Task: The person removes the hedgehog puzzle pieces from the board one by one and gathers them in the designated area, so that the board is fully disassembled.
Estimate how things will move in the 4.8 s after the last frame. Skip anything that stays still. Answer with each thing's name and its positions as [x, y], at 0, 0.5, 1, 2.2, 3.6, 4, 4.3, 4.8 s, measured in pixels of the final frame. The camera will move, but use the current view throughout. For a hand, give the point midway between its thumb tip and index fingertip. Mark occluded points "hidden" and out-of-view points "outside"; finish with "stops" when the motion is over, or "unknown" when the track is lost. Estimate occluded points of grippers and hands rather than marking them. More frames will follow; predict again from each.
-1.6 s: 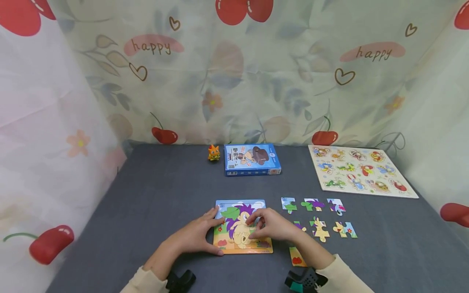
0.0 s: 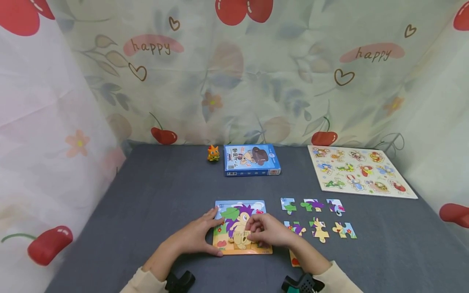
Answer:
tan hedgehog belly puzzle piece: [243, 238] [248, 238] [267, 238] [313, 244] [328, 258] stops
right hand: [246, 232] [252, 227] [269, 226] [313, 233] [327, 247] [328, 247] [327, 248] [327, 251]

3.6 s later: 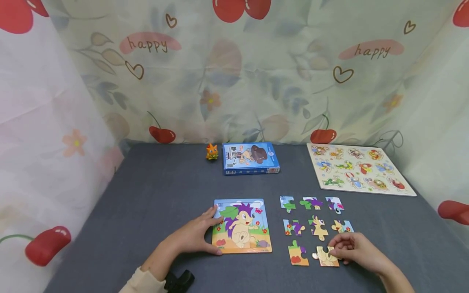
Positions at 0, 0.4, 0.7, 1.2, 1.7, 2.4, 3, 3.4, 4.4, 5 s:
right hand: [326, 245] [327, 245] [326, 247] [326, 250] [324, 248] [288, 224] [260, 222] [256, 227] [256, 226] [263, 222]

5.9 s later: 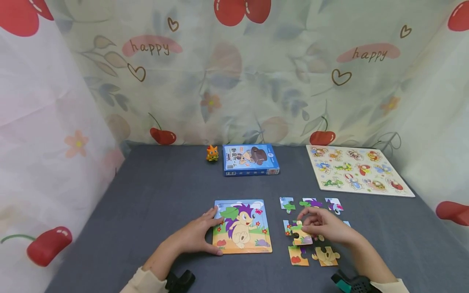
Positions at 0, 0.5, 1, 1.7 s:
green and orange corner puzzle piece with purple fruit: [302, 236] [331, 241] [351, 250] [356, 255]
right hand: [297, 221] [324, 225] [342, 232] [350, 242]

